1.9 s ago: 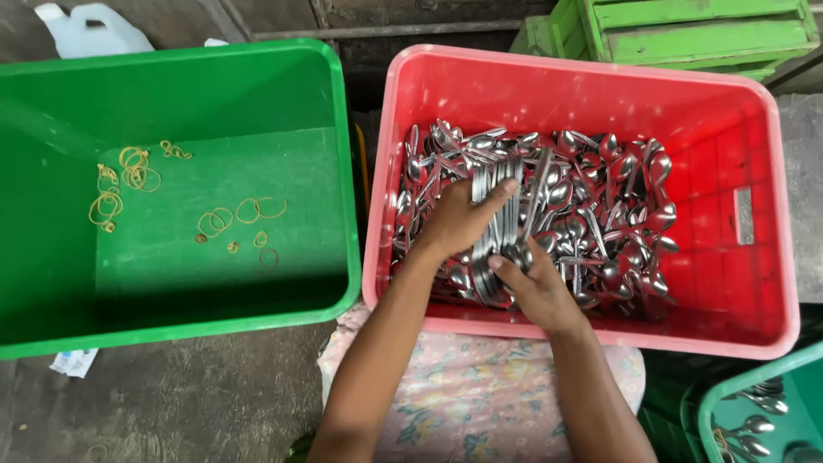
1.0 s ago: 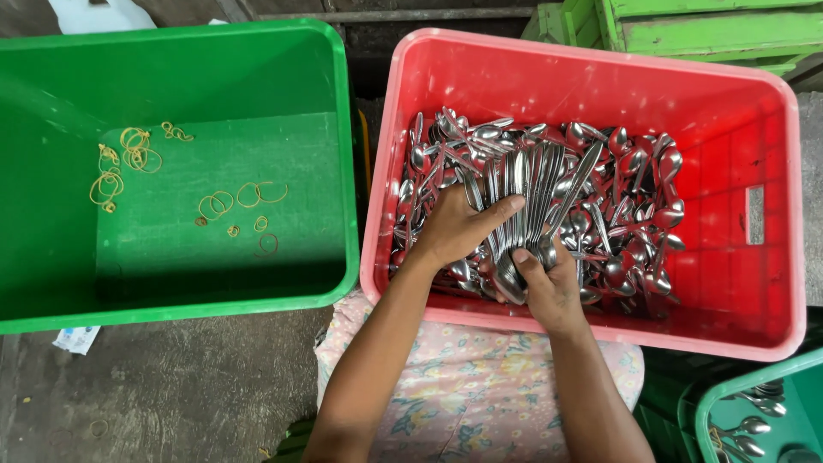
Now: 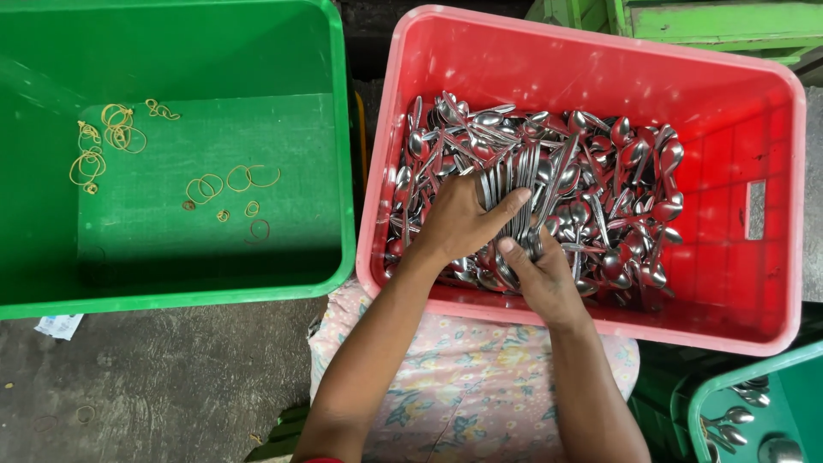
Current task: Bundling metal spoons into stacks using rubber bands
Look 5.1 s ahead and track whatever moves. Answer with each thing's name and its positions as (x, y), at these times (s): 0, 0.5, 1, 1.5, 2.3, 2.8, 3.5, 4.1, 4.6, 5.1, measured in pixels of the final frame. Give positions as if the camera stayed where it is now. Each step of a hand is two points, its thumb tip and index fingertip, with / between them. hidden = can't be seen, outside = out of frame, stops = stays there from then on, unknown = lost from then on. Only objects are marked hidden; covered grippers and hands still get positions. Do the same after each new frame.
stack of metal spoons: (514, 212) (501, 226) (494, 237) (514, 237) (500, 249) (507, 246) (499, 240) (511, 246) (528, 229) (535, 239)
left hand: (525, 191)/(509, 211) (522, 200)/(522, 203) (516, 207)/(511, 222) (548, 260)/(535, 271) (532, 236)/(523, 262) (539, 233)/(540, 253) (527, 222)/(537, 234) (538, 236)/(549, 240) (533, 230)/(523, 260) (538, 250)/(525, 262)
right hand: (506, 243)/(502, 238) (520, 231)/(500, 205) (498, 259)/(471, 267) (488, 247)/(471, 268) (548, 282)/(566, 212) (524, 268)/(542, 237) (536, 282)/(539, 276) (618, 271)/(654, 246) (598, 235)/(605, 237) (586, 272)/(613, 218)

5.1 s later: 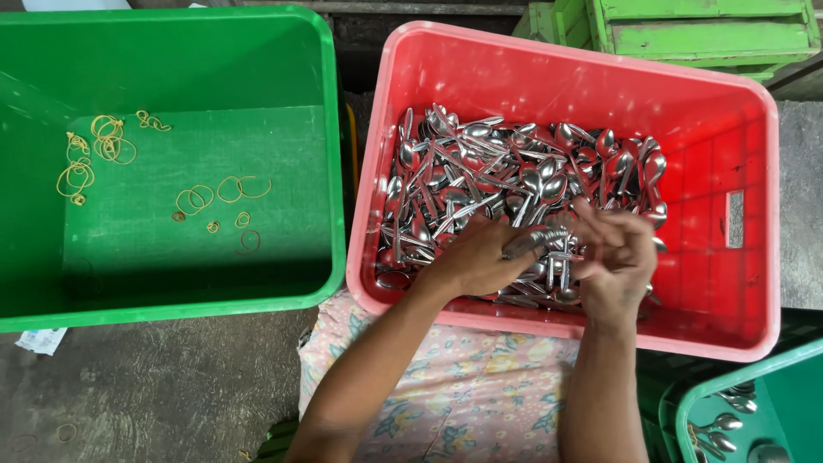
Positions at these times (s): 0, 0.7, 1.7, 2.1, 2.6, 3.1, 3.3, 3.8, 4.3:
stack of metal spoons: (530, 242) (561, 270) (560, 257) (574, 307) (454, 175) (539, 229) (557, 287) (472, 182) (518, 196)
red rubber band: hidden hidden (590, 256) (590, 303) (592, 286) (634, 246) (568, 279) (519, 242) (594, 216)
left hand: (532, 252)/(521, 265) (555, 294)/(542, 285) (549, 288)/(531, 289) (568, 337)/(543, 310) (448, 149)/(469, 190) (530, 247)/(513, 246) (559, 303)/(520, 290) (473, 160)/(480, 206) (517, 213)/(507, 223)
right hand: (581, 274)/(607, 220) (572, 258)/(559, 251) (573, 284)/(583, 199) (675, 330)/(575, 226) (725, 358)/(682, 367) (621, 257)/(650, 164) (557, 268)/(558, 195) (595, 313)/(576, 330) (677, 196)/(636, 138)

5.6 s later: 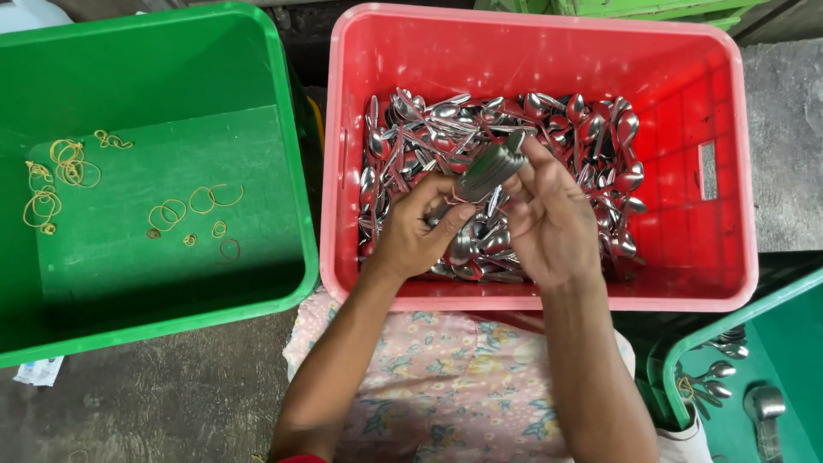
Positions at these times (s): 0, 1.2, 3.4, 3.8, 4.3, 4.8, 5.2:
stack of metal spoons: (473, 183) (494, 213) (260, 162) hidden hidden hidden hidden
red rubber band: (459, 195) (483, 216) hidden hidden hidden hidden hidden
loose bunch of metal spoons: hidden hidden hidden hidden (530, 152) (553, 158) (585, 167)
left hand: (474, 208)/(470, 194) (487, 231)/(477, 217) (266, 180)/(249, 177) (226, 129)/(222, 116) (426, 154)/(421, 140) (446, 181)/(440, 169) (451, 172)/(442, 176)
right hand: (547, 170)/(526, 144) (509, 238)/(511, 208) (346, 328)/(283, 298) (500, 163)/(505, 163) (558, 129)/(558, 103) (581, 121)/(582, 100) (602, 127)/(626, 79)

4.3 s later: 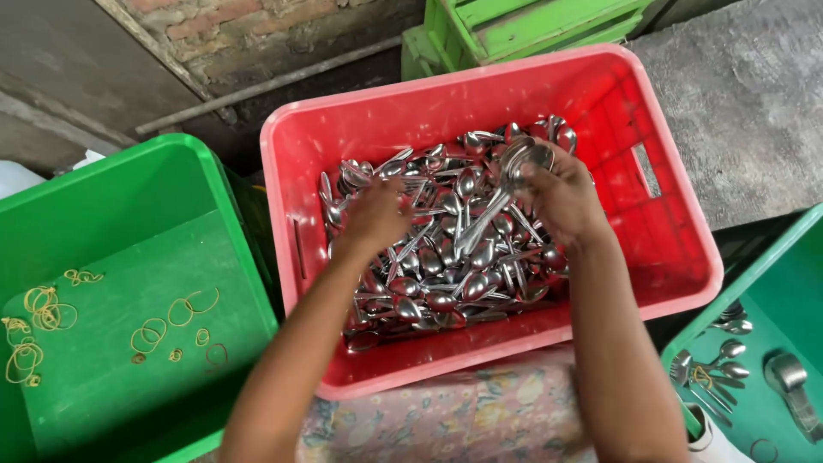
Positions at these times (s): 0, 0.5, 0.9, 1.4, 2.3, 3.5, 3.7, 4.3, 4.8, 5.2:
loose bunch of metal spoons: (502, 193) (522, 199) (555, 202) (487, 182) (562, 205) (538, 199) (542, 199) (511, 196) (547, 186) (590, 191)
metal spoon: hidden hidden hidden hidden hidden (443, 189) (434, 183) (451, 220) (532, 200) hidden
left hand: (406, 208)/(399, 196) (434, 224)/(425, 214) (432, 224)/(425, 227) (446, 234)/(455, 238) (457, 195)/(447, 180) (446, 199)/(440, 209) (441, 187)/(437, 202) (459, 224)/(461, 229) (529, 203)/(522, 226) (460, 219)/(425, 209)
right hand: (522, 167)/(518, 143) (540, 160)/(536, 141) (561, 163)/(573, 114) (501, 160)/(497, 143) (535, 167)/(552, 143) (512, 168)/(522, 155) (536, 150)/(555, 142) (534, 155)/(525, 136) (574, 135)/(552, 146) (631, 126)/(653, 105)

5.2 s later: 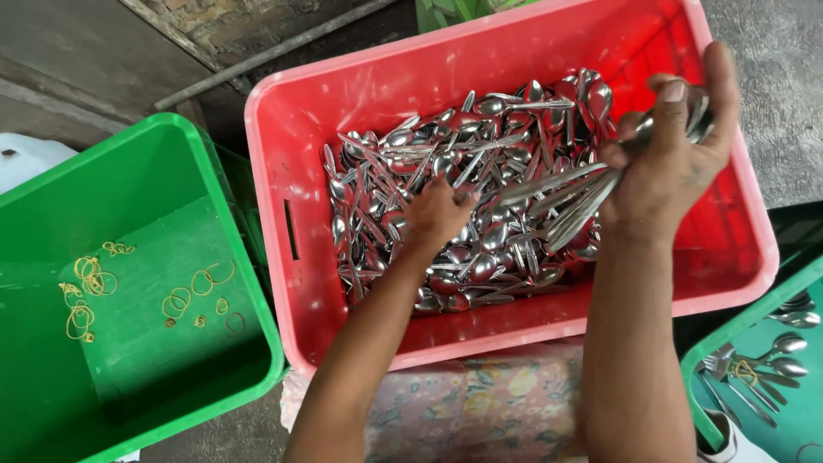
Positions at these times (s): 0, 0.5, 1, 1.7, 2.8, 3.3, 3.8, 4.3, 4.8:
loose bunch of metal spoons: (617, 167) (578, 189) (577, 188) (481, 210) (566, 182) (561, 199) (519, 210) (555, 210) (556, 206)
metal spoon: hidden hidden hidden hidden hidden (428, 152) (505, 187) hidden hidden
left hand: (475, 192)/(438, 181) (462, 171)/(449, 141) (476, 218)/(451, 222) (456, 180)/(463, 187) (420, 205)/(433, 194) (423, 141)/(420, 133) (500, 194)/(498, 188) (435, 212)/(449, 198) (433, 224)/(436, 217)
right hand: (676, 83)/(710, 52) (549, 143)/(566, 113) (602, 123)/(626, 88) (439, 230)/(439, 163) (625, 152)/(629, 103) (582, 121)/(602, 127) (509, 179)/(504, 151) (568, 141)/(581, 118) (565, 140)/(576, 124)

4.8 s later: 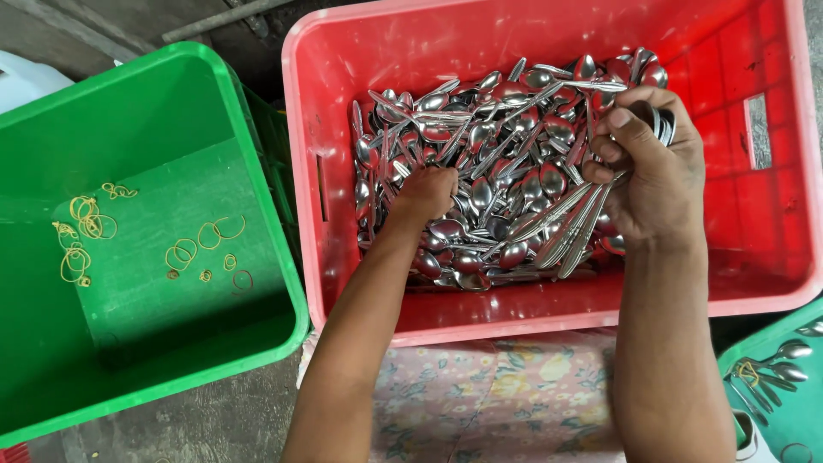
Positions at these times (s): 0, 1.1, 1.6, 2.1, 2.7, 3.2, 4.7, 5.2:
loose bunch of metal spoons: (598, 186) (533, 185) (552, 184) (578, 160) (555, 189) (587, 183) (582, 171) (553, 183)
metal spoon: hidden hidden (483, 143) (480, 130) (506, 204) hidden hidden hidden
left hand: (445, 200)/(448, 193) (509, 134)/(534, 140) (509, 138)/(514, 134) (467, 120)/(504, 139) (531, 155)/(534, 158) (443, 180)/(453, 161) (425, 156)/(432, 142) (424, 171)/(429, 167)
right hand: (618, 116)/(634, 99) (530, 137)/(528, 133) (558, 136)/(581, 120) (623, 105)/(632, 87) (548, 152)/(560, 127) (617, 144)/(632, 88) (595, 128)/(611, 88) (551, 131)/(561, 110)

